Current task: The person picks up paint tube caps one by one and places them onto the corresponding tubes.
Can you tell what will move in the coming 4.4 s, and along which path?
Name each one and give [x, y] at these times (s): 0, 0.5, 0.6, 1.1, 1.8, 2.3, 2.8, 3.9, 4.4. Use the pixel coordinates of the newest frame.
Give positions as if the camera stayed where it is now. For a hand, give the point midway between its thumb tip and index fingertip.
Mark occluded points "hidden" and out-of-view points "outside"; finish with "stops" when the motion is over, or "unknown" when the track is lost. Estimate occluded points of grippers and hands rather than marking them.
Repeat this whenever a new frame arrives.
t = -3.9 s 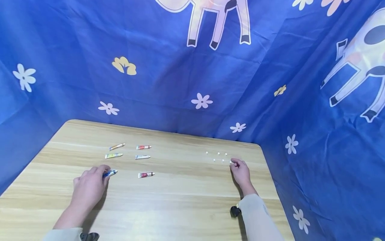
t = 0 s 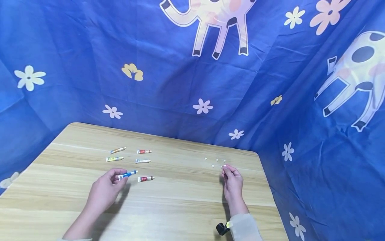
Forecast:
blue paint tube: [128, 175] [131, 175] [133, 175] [139, 178] [147, 183] [154, 184] [160, 187] [162, 190] [164, 192]
small white tube cap: [224, 166] [217, 165] [215, 166] [201, 170] [185, 178] [179, 182] [174, 185] [171, 189] [174, 192]
left hand: [116, 177] [120, 177] [121, 177] [127, 181] [135, 187] [143, 187] [149, 190] [151, 192] [154, 193]
right hand: [214, 167] [207, 166] [205, 166] [191, 172] [175, 180] [168, 184] [163, 186] [161, 191] [163, 194]

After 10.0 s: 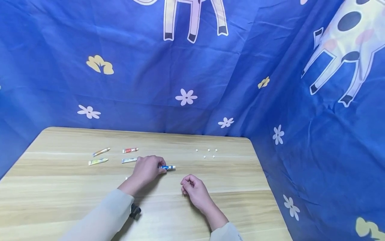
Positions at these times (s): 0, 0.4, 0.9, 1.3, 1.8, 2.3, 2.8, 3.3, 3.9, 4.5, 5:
left hand: [155, 171] [154, 169] [153, 168] [153, 164] [142, 169] [131, 177] [128, 182] [126, 183] stops
right hand: [171, 184] [182, 174] [195, 166] [200, 161] [204, 159] [206, 157] [205, 159] [204, 158] stops

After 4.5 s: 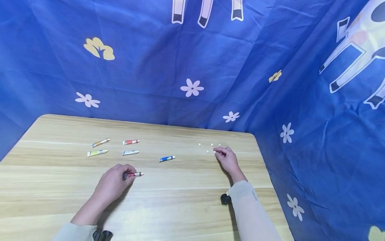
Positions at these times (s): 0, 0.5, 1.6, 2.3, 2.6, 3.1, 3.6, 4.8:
dark red paint tube: [134, 175] [134, 174] [131, 174] [128, 171] [130, 172] [135, 177] [143, 180] [153, 181]
small white tube cap: [215, 152] [214, 152] [223, 150] [229, 151] [229, 153] [218, 157] [191, 166] [164, 180]
left hand: [124, 177] [124, 177] [123, 175] [119, 173] [120, 174] [126, 180] [131, 182] [141, 184]
right hand: [204, 152] [204, 152] [213, 149] [220, 150] [219, 153] [206, 157] [180, 168] [152, 182]

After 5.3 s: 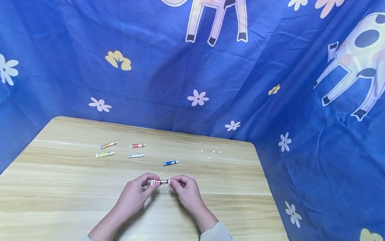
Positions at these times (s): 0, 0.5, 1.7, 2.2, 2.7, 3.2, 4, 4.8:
dark red paint tube: [160, 182] [162, 184] [162, 184] [164, 185] [165, 185] [166, 186] [167, 188] [171, 186]
small white tube cap: [170, 181] [172, 184] [172, 183] [174, 185] [174, 183] [175, 185] [176, 188] [179, 186]
left hand: [149, 183] [152, 186] [151, 186] [153, 187] [153, 188] [154, 188] [156, 191] [157, 189]
right hand: [159, 183] [161, 186] [164, 180] [163, 186] [163, 184] [164, 186] [168, 190] [168, 188]

